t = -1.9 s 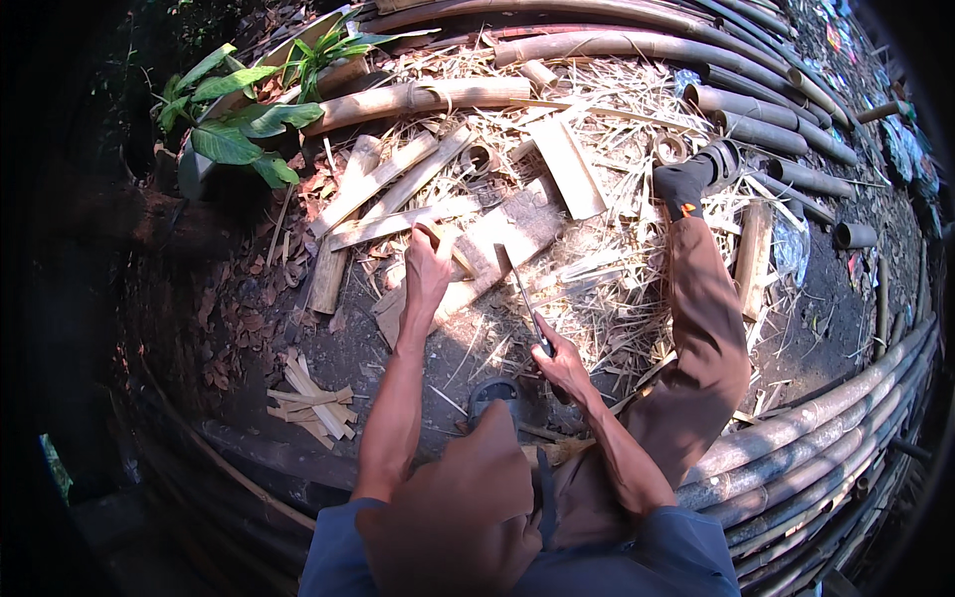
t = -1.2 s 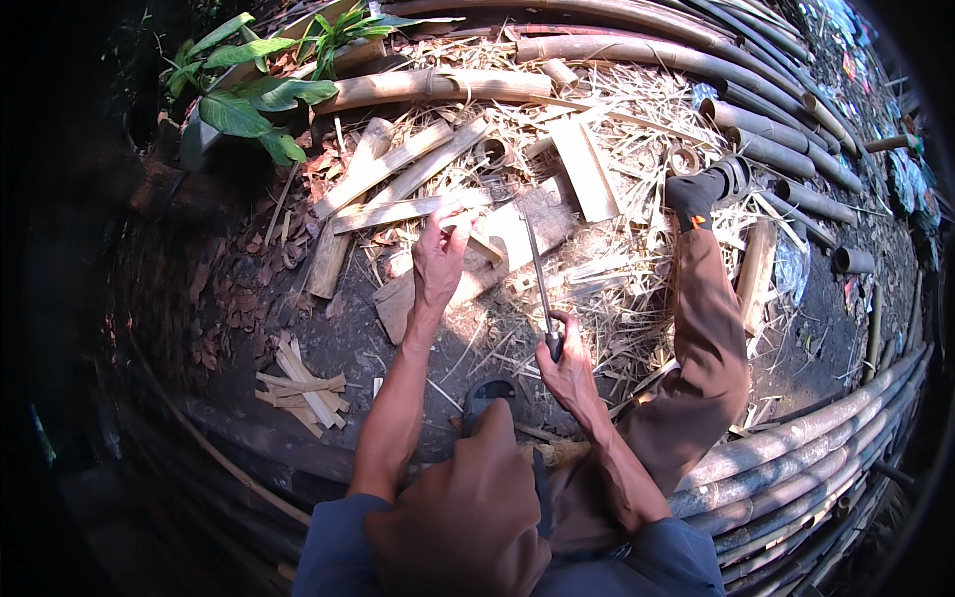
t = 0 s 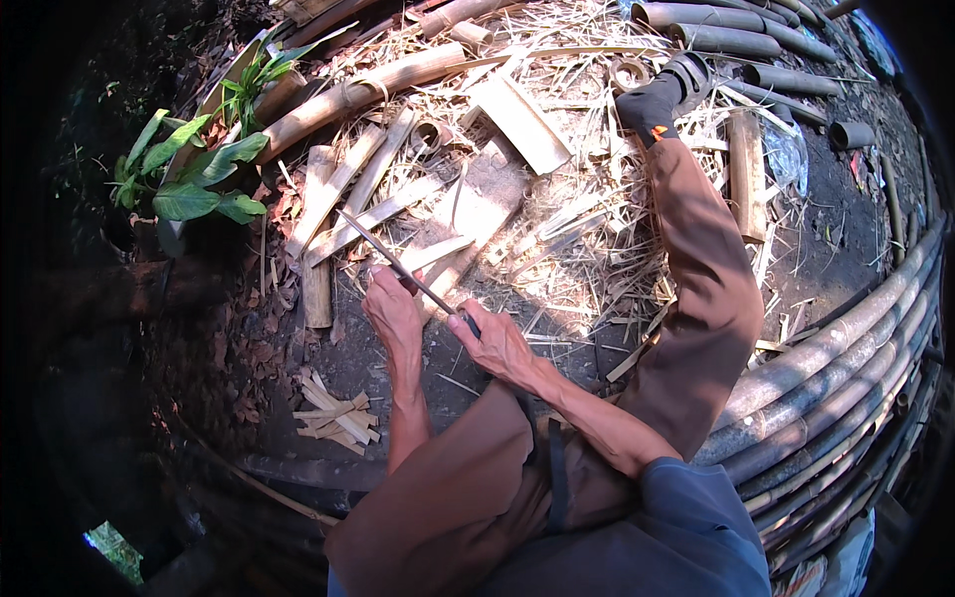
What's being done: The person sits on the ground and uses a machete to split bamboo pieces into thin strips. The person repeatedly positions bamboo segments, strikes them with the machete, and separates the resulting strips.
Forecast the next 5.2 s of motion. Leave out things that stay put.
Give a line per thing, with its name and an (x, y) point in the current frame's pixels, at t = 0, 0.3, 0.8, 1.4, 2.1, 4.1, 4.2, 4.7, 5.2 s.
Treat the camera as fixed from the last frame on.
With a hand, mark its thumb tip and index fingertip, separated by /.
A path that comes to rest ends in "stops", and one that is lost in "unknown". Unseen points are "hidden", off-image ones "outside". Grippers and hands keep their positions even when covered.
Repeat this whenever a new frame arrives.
machete: (413, 279) (472, 268) (495, 254) (485, 253) (445, 262) (471, 243) (468, 239) (468, 235) (462, 230)
short pale bamboo slat: (428, 254) (418, 261) (442, 249) (419, 255) (449, 316) (473, 253) (472, 249) stops
left hand: (373, 268)/(405, 279) (377, 265)/(407, 275) (392, 252)/(423, 269) (363, 262)/(380, 250) (462, 314)/(454, 288) (474, 266)/(475, 253) (472, 261)/(470, 242) stops
right hand: (458, 323)/(470, 313) (493, 306)/(506, 303) (496, 291)/(503, 292) (506, 283)/(512, 296) (511, 269)/(518, 250) (496, 271)/(499, 299) (493, 266)/(497, 295) (493, 266)/(498, 295) (488, 272)/(489, 285)

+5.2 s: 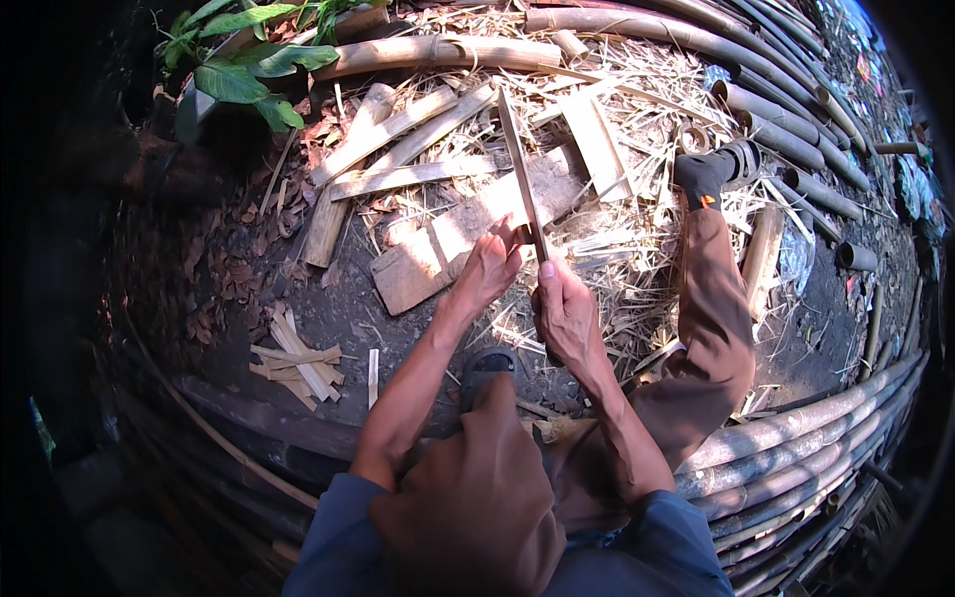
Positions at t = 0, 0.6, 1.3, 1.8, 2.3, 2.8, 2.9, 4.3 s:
machete: (531, 216) (521, 202) (507, 237) (518, 258) (532, 256) (536, 218) (535, 217) (525, 193)
short pale bamboo slat: (519, 234) (518, 226) (497, 242) (480, 242) (475, 223) (515, 228) (515, 229) (516, 218)
brown bamboo skin strip: hidden hidden (521, 234) (579, 247) (627, 260) stops
left hand: (512, 242)/(525, 230) (513, 242)/(526, 220) (482, 230)/(483, 245) (455, 220)/(457, 241) (463, 215)/(466, 197) (520, 235)/(520, 219) (518, 235)/(519, 218) (521, 228)/(522, 218)
right hand: (546, 264)/(534, 277) (537, 262)/(534, 230) (523, 277)/(523, 291) (532, 294)/(530, 306) (537, 300)/(538, 279) (552, 256)/(534, 289) (551, 255)/(534, 289) (538, 253)/(531, 238)

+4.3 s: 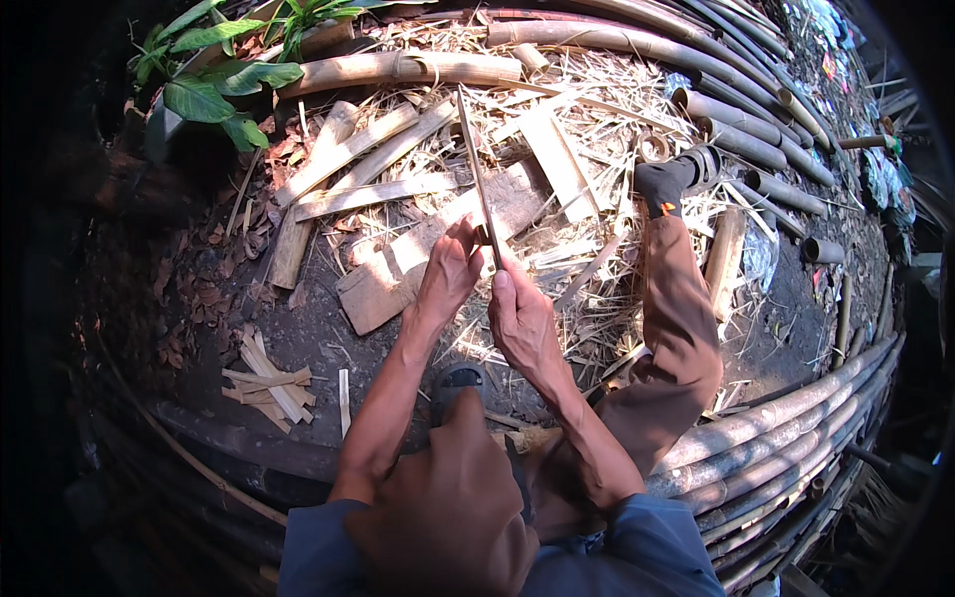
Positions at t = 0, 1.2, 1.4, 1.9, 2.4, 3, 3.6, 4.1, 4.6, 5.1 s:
machete: (486, 212) (473, 215) (475, 221) (460, 206) (469, 257) (464, 243) (460, 253) (470, 259) (573, 261) (502, 282)
short pale bamboo slat: (479, 236) (447, 238) (488, 239) (523, 219) (546, 260) (523, 227) (514, 243) (477, 244) (500, 297) (500, 297)
thin pale bamboo strip: hidden hidden hidden hidden hidden hidden hidden (528, 225) (533, 222) (423, 230)
left hand: (484, 245)/(485, 235) (432, 308)/(425, 289) (435, 319)/(433, 303) (419, 318)/(421, 310) (454, 245)/(445, 267) (362, 273)/(380, 283) (415, 232)/(423, 232) (360, 225)/(375, 230) (512, 228)/(509, 225) (396, 210)/(402, 202)
right hand: (501, 271)/(493, 255) (495, 278)/(508, 235) (490, 273)/(504, 245) (483, 274)/(491, 242) (479, 306)/(500, 273) (475, 285)/(484, 286) (469, 297)/(481, 298) (481, 304)/(494, 301) (563, 309)/(566, 306) (503, 329)/(512, 324)

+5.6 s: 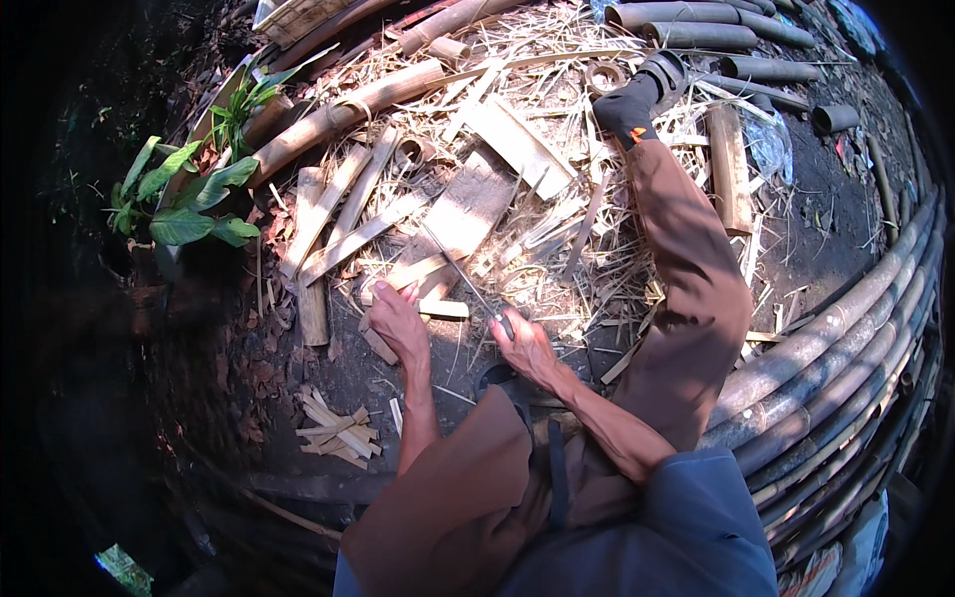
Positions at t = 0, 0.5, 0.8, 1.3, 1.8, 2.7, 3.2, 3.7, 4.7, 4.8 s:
machete: (469, 282) (470, 286) (481, 281) (469, 286) (419, 302) (467, 272) (464, 283) (487, 266) (510, 263) (491, 275)
short pale bamboo slat: (433, 307) (433, 307) (433, 307) (433, 307) (433, 307) (433, 307) (433, 307) (433, 307) (433, 307) (410, 328)
thin pale bamboo strip: (409, 276) (410, 273) (398, 258) (408, 296) (405, 265) (396, 261) (397, 262) (413, 291) (335, 434) (335, 434)
left hand: (378, 280)/(405, 283) (394, 277)/(405, 279) (429, 253)/(430, 242) (370, 301)/(401, 300) (364, 285)/(373, 291) (354, 275)/(375, 271) (361, 275)/(383, 272) (412, 318)/(413, 302) (409, 278)/(389, 294) (385, 291)/(362, 302)
right hand: (491, 327)/(502, 324) (496, 332)/(505, 326) (501, 319)/(508, 321) (495, 325)/(509, 323) (464, 344)/(474, 330) (485, 306)/(497, 303) (486, 317)/(498, 312) (509, 296)/(522, 301) (532, 298)/(543, 303) (513, 311)/(525, 315)

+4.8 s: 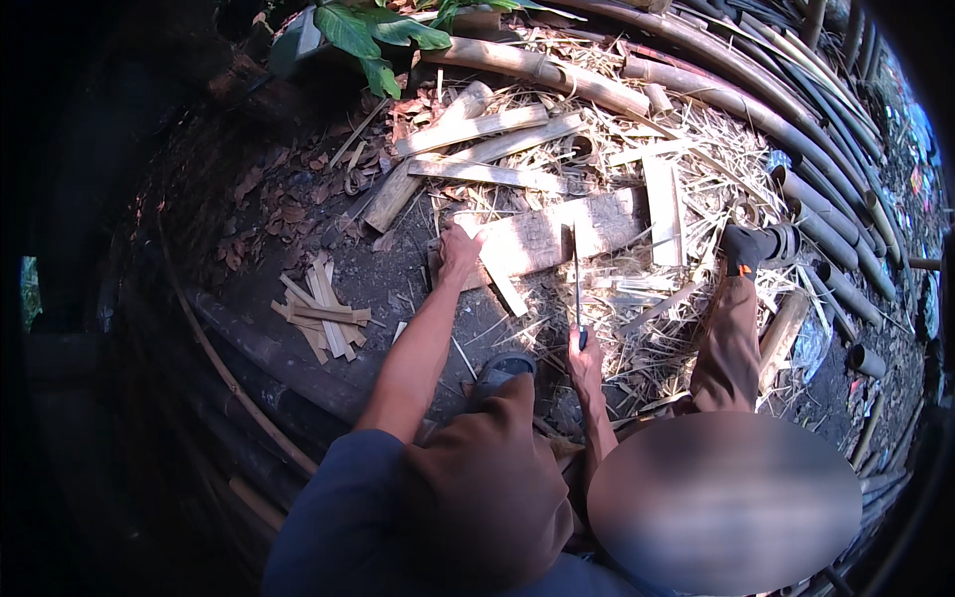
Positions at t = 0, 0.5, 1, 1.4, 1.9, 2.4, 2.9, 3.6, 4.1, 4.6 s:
machete: (577, 288) (575, 291) (552, 282) (579, 280) (595, 238) (593, 238) (593, 239) (590, 224) (592, 215) (605, 210)
short pale bamboo slat: (498, 278) (541, 233) (572, 244) (562, 229) (574, 235) (581, 236) (583, 238) (586, 236) (582, 226) (600, 234)
left hand: (481, 232)/(452, 224) (482, 202)/(490, 205) (498, 211)/(507, 219) (519, 219)/(524, 210) (567, 254)/(569, 241) (576, 257)/(580, 235) (575, 252)/(577, 249) (573, 258)/(578, 231) (569, 243)/(577, 231) (552, 283)/(543, 245)
right hand: (574, 327)/(575, 337) (571, 324)/(574, 332) (551, 319)/(559, 323) (573, 322)/(575, 325) (606, 268)/(580, 299) (605, 266)/(580, 307) (600, 269)/(580, 299) (592, 270)/(594, 250) (594, 262)/(595, 240) (599, 261)/(603, 238)

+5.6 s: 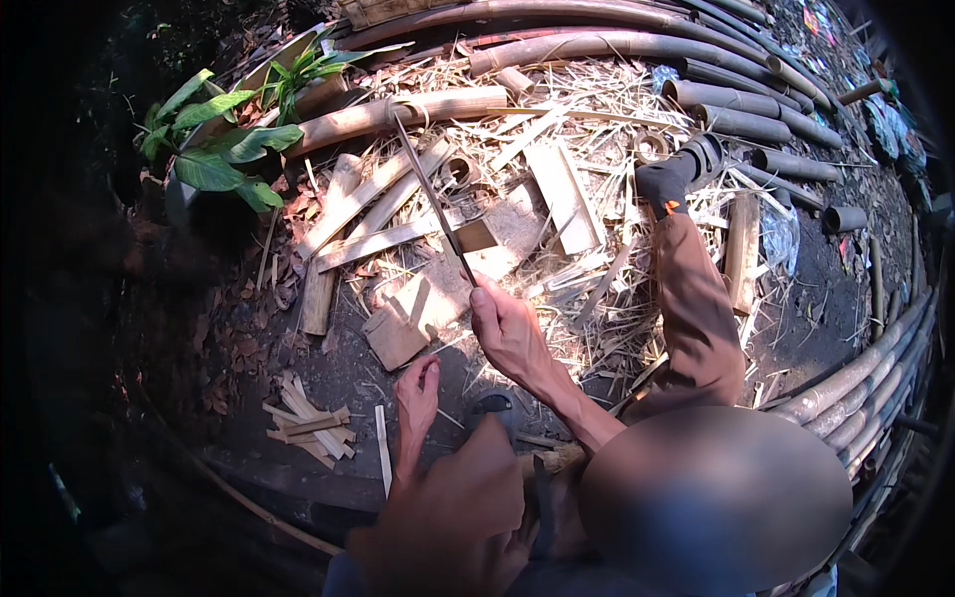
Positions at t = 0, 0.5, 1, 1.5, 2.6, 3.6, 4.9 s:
machete: (449, 231) (456, 276) (438, 267) (470, 272) (424, 297) (478, 304) (490, 296)
short pale bamboo slat: (473, 236) (451, 266) (447, 263) (475, 268) (427, 293) (451, 290) (415, 313)
left hand: (434, 367)/(435, 360) (423, 252)/(435, 279) (351, 290)/(389, 294) (380, 329)/(400, 340) (401, 288)/(413, 298) (422, 278)/(430, 293) (371, 322)/(353, 317)
right hand: (476, 292)/(467, 280) (471, 312)/(484, 288) (466, 335)/(476, 316) (490, 326)/(500, 316) (456, 345)/(466, 338) (494, 333)/(497, 339) (524, 311)/(532, 305)

